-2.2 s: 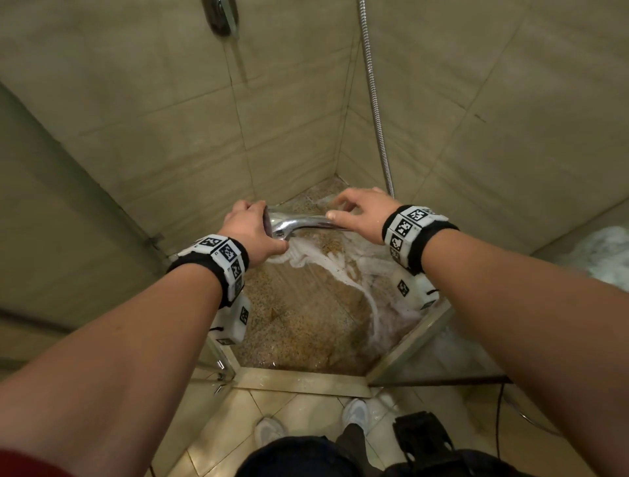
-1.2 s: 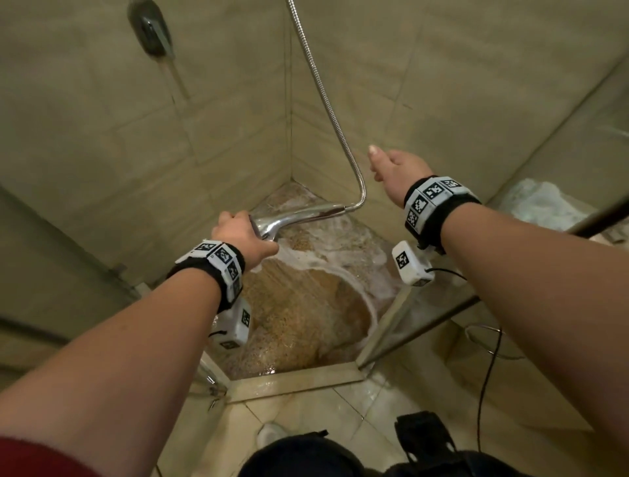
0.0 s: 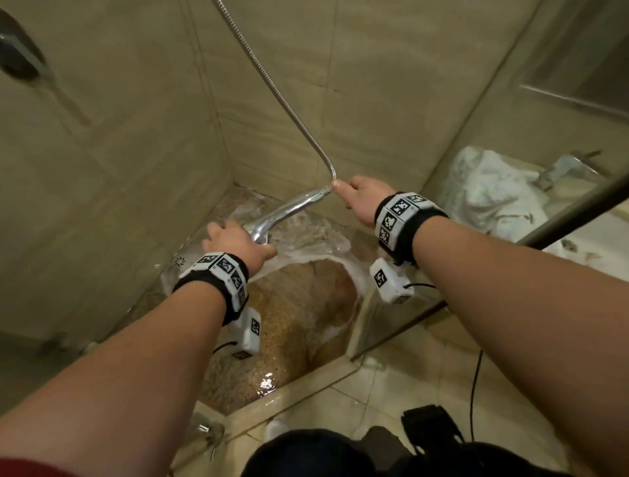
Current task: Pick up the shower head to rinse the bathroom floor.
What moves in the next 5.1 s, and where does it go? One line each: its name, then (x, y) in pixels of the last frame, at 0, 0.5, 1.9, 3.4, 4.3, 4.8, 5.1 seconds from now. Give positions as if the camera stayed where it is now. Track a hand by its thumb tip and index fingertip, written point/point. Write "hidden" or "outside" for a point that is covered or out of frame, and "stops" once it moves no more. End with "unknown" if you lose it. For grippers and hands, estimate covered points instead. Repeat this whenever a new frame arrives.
chrome handheld shower head: (280, 214) (282, 203) (253, 205) (317, 186) (322, 185) (318, 195) (318, 199)
left hand: (274, 248)/(233, 234) (276, 235)/(243, 224) (258, 229)/(229, 217) (318, 225)/(286, 205) (329, 223)/(294, 202) (329, 226)/(294, 206) (333, 227)/(299, 211)
right hand: (333, 179)/(346, 200) (323, 166)/(332, 178) (277, 189)/(273, 182) (352, 150)/(349, 159) (356, 147)/(353, 156) (326, 167)/(334, 181) (325, 174)/(318, 171)

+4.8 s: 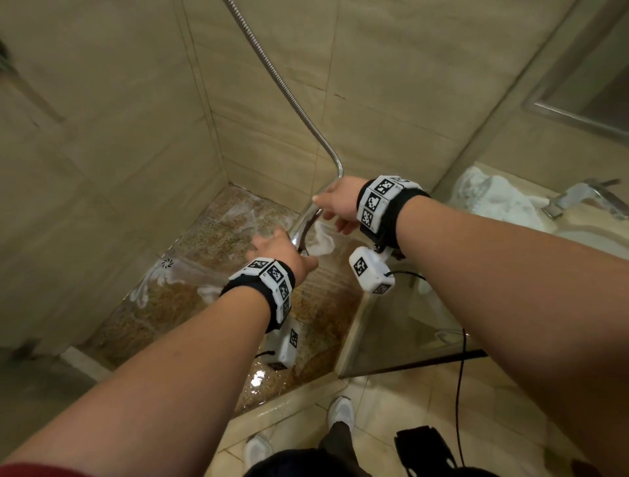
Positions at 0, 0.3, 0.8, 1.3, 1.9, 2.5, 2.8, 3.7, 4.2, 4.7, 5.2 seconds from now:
chrome handheld shower head: (304, 225) (304, 230) (313, 239) (323, 243) (336, 241) (359, 203) (367, 194) (375, 198) (375, 205) (372, 214) (360, 236)
left hand: (315, 261)/(278, 233) (319, 263)/(283, 240) (330, 268)/(296, 242) (343, 269)/(308, 233) (281, 226)/(266, 237) (250, 231)/(247, 247) (247, 234)/(244, 252) (246, 244)/(241, 261) (242, 248)/(242, 267) (242, 251)/(240, 271) (235, 263)/(234, 282)
right hand: (313, 198)/(323, 212) (312, 206)/(306, 199) (314, 222)/(307, 213) (318, 226)/(320, 214) (335, 215)/(332, 203) (359, 174)/(354, 164) (367, 164)/(362, 152) (375, 168)/(370, 157) (375, 175)/(369, 163) (371, 183)/(366, 172) (355, 206)/(350, 196)

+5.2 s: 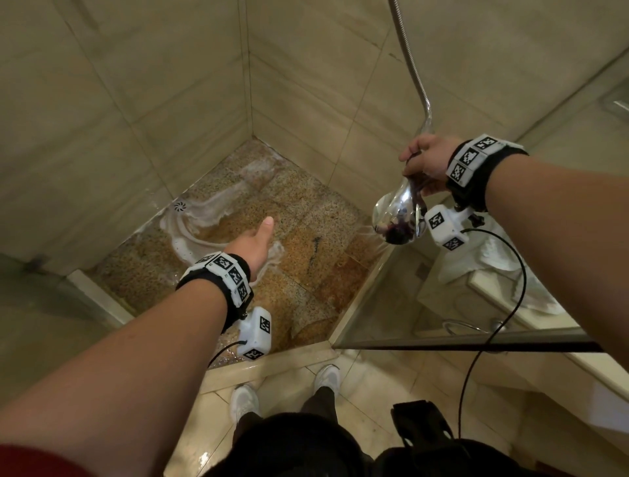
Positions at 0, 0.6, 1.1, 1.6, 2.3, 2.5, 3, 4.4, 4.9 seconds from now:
chrome handheld shower head: (403, 207) (356, 229) (293, 248) (230, 259) (156, 249) (146, 242) (90, 198) (80, 197) (91, 199)
left hand: (273, 209)/(259, 232) (240, 223)/(235, 246) (177, 252)/(192, 284) (143, 293)/(169, 319) (103, 319)/(138, 338) (93, 318)/(134, 336) (85, 319)/(121, 337) (80, 318)/(117, 339) (82, 312)/(118, 333)
right hand: (406, 174)/(402, 161) (357, 196)/(353, 185) (293, 213)/(288, 205) (232, 222)/(226, 215) (173, 208)/(167, 204) (164, 201)/(158, 195) (129, 162)/(122, 152) (122, 163)/(117, 152) (131, 164)/(125, 152)

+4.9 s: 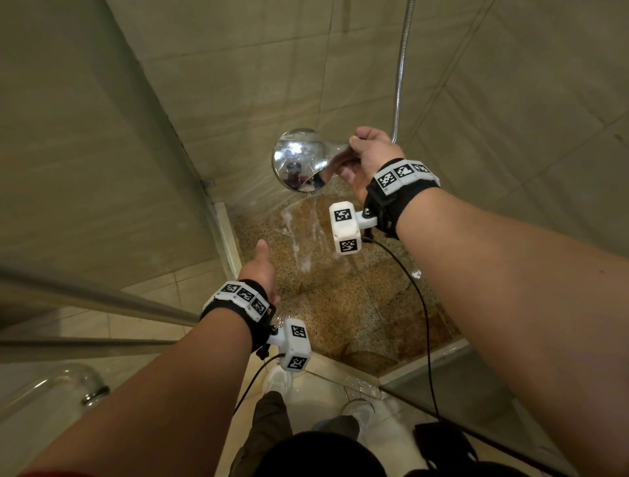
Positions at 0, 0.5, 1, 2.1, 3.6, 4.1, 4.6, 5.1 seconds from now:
chrome handheld shower head: (311, 159) (321, 167) (322, 162) (334, 153) (318, 180) (327, 196) (379, 219) (466, 202)
left hand: (261, 237)/(264, 266) (272, 212)/(253, 192) (329, 203)/(290, 122) (333, 195)/(313, 125) (324, 212)/(288, 170) (338, 226)/(302, 189) (381, 246)/(357, 208) (423, 262)/(415, 203)
right hand: (352, 146)/(353, 135) (358, 148)/(358, 133) (354, 139)/(352, 126) (346, 141)/(353, 117) (349, 165)/(349, 142) (356, 168)/(356, 173) (379, 191)/(384, 208) (444, 245)/(452, 239)

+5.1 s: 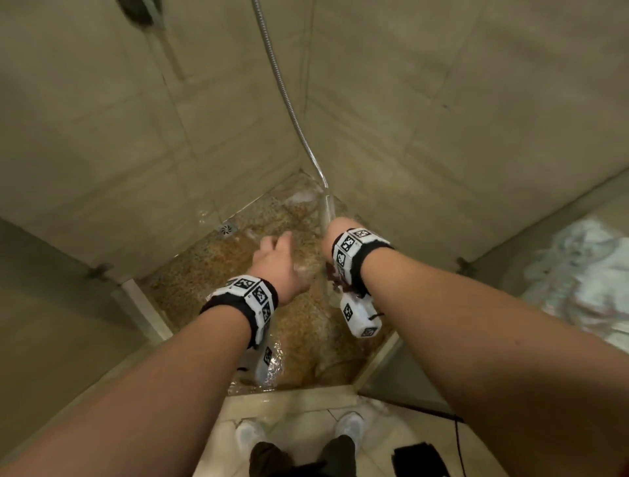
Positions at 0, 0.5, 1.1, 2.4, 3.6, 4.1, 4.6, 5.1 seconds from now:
chrome handheld shower head: (328, 214) (353, 244) (350, 283) (391, 294) (378, 278) (373, 267) stops
left hand: (312, 285)/(288, 230) (344, 239)/(370, 213) (353, 286)/(362, 281) (333, 248)/(343, 241) (314, 239)/(320, 231) (304, 232)/(314, 223) (299, 233)/(309, 224) (302, 231)/(308, 224)
right hand: (324, 262)/(332, 250) (361, 269)/(362, 256) (356, 308)/(369, 288) (341, 263)/(347, 252) (329, 256)/(331, 240) (323, 252)/(323, 234) stops

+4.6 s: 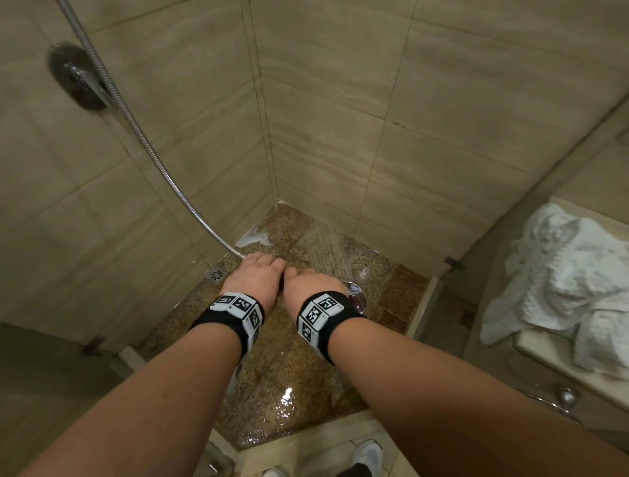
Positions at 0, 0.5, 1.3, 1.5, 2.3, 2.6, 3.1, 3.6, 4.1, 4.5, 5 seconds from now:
chrome handheld shower head: (353, 295) (354, 294) (335, 282) (335, 279) (337, 272) (334, 274) (287, 261) (312, 257) (263, 285) (236, 326) (247, 330)
left hand: (277, 277)/(285, 267) (279, 276)/(284, 266) (262, 274)/(265, 262) (260, 273)/(264, 263) (258, 267)/(264, 255) (258, 270)/(262, 256) (236, 283)/(242, 253) (203, 334)/(210, 314) (208, 351)/(203, 344) (198, 369)/(195, 372) (186, 374)/(188, 385)
right hand: (300, 290)/(298, 273) (300, 291)/(297, 273) (284, 284)/(281, 266) (283, 283)/(280, 266) (284, 277)/(280, 261) (284, 284)/(279, 263) (312, 281)/(307, 267) (321, 280)/(331, 274) (271, 306)/(284, 298) (231, 325)/(244, 316) (241, 324)/(257, 314)

